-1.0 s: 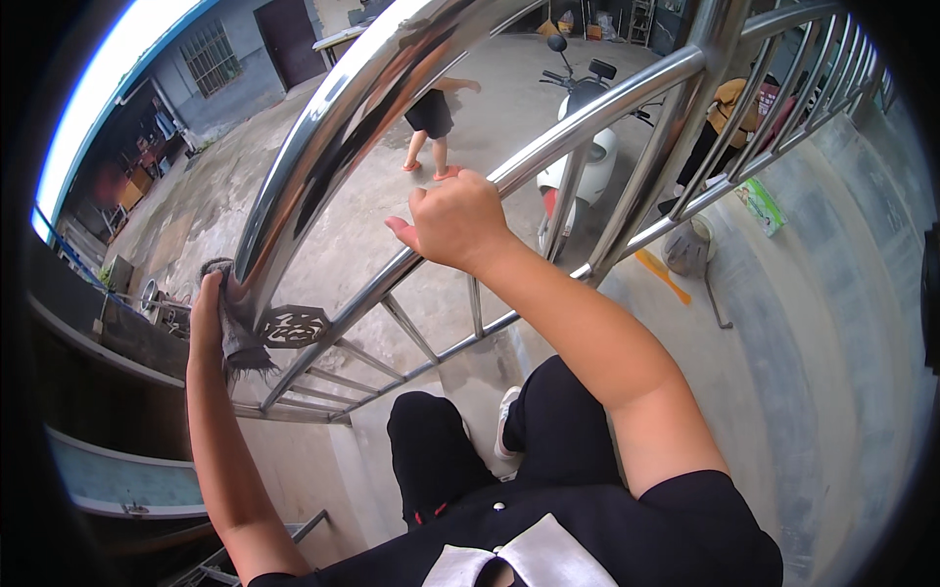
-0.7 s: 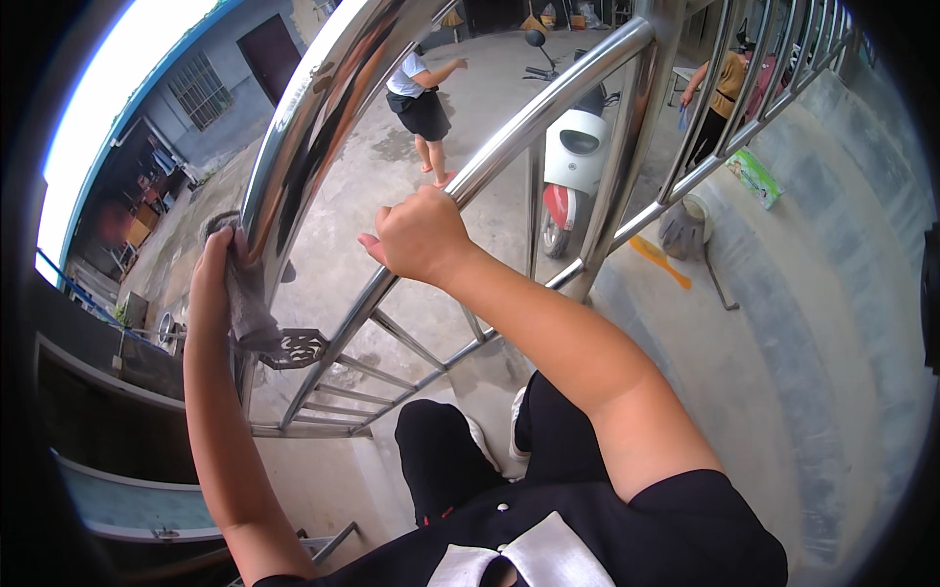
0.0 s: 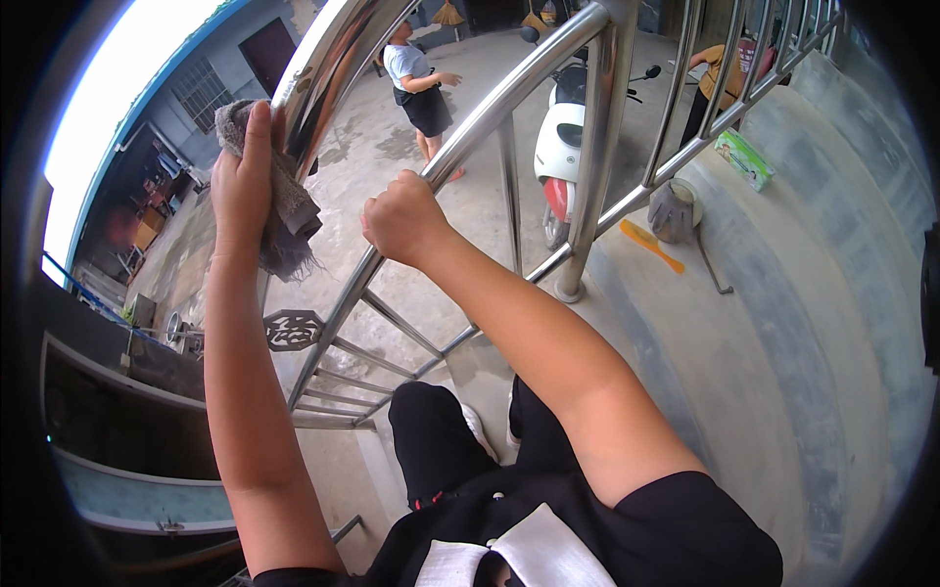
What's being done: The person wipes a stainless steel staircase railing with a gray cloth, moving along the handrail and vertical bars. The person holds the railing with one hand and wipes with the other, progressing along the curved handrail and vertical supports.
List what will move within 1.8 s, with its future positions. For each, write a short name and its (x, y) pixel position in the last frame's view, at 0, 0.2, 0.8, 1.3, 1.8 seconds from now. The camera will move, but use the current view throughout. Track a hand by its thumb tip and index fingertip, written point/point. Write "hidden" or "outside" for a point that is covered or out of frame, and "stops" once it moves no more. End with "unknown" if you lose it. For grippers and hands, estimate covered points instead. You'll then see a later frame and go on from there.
gray cloth: (276, 191) (279, 195) (281, 200) (262, 195) (256, 211)
left hand: (257, 110)/(276, 134) (257, 114)/(278, 136) (257, 131)/(275, 144) (302, 173)/(281, 174) (299, 239)/(271, 208)

